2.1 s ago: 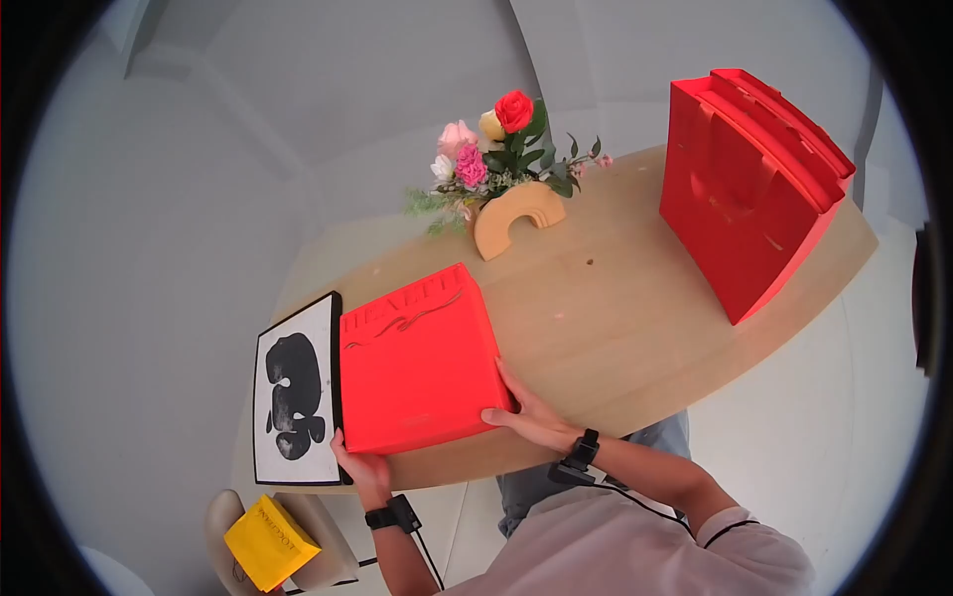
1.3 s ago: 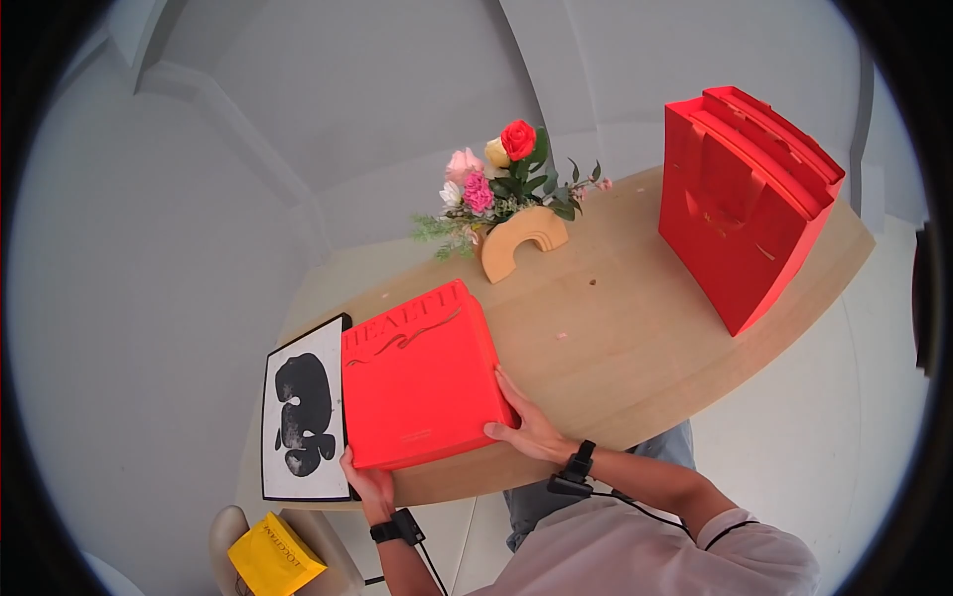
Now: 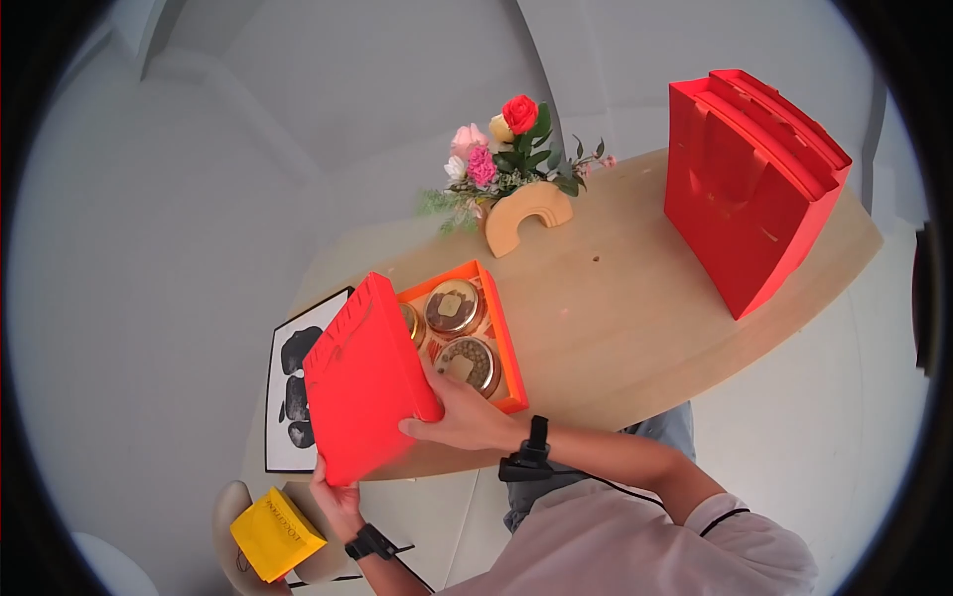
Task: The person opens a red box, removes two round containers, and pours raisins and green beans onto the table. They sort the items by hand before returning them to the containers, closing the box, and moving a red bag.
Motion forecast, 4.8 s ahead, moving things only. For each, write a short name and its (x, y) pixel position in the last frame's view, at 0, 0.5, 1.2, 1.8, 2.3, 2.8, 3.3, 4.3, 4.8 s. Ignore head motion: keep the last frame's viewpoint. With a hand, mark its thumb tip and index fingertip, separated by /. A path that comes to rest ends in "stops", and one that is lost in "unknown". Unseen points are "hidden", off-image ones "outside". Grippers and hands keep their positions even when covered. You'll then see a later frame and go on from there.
red box lid: (365, 381) (359, 391) (365, 387) (366, 378) (372, 366) (376, 364) (389, 360) (430, 349) (407, 351)
round gold container of green beans: (466, 367) (466, 367) (460, 377) (567, 286) (616, 265) stops
round gold container of raisins: (454, 308) (454, 308) (454, 308) (454, 308) (454, 308) (446, 310) (459, 291) (540, 339) (521, 340)
left hand: (316, 454)/(322, 440) (316, 465)/(322, 453) (314, 450)/(322, 440) (313, 437)/(320, 428) (320, 419)/(329, 412) (319, 408)/(324, 405) (329, 405)/(333, 398) (358, 391)/(363, 384) (342, 401)/(333, 395)
right hand: (404, 428)/(412, 356) (422, 443)/(410, 375) (460, 406)/(450, 348) (554, 316)/(555, 248) (604, 301)/(600, 232) (452, 344)/(446, 286) (459, 328)/(455, 263) (535, 376)/(545, 303) (520, 377)/(523, 308)

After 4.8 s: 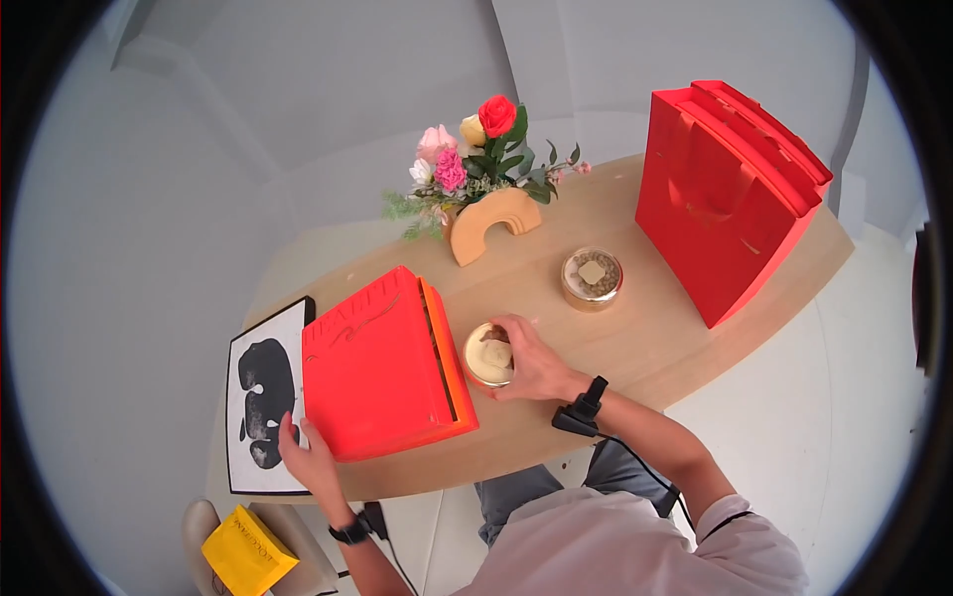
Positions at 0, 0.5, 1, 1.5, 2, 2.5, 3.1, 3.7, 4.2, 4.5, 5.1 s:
round gold container of green beans: (591, 277) (591, 277) (603, 254) stops
round gold container of raisins: (493, 355) (519, 332) (526, 286) (525, 290) (526, 293) (521, 288) (520, 285) (520, 290) stops
left hand: (306, 422)/(296, 416) (538, 356)/(491, 332) (553, 300)/(487, 279) (553, 304)/(495, 275) (557, 311)/(494, 275) (553, 301)/(489, 276) (551, 295)/(485, 277) (508, 290)/(486, 284) (503, 295)/(493, 282) stops
right hand: (492, 392)/(493, 321) (549, 359)/(549, 289) (587, 276)/(619, 235) (547, 279)/(551, 255) (548, 284)/(538, 261) (544, 284)/(539, 257) (548, 277)/(537, 254) (530, 317)/(536, 257) (526, 331)/(535, 265) stops

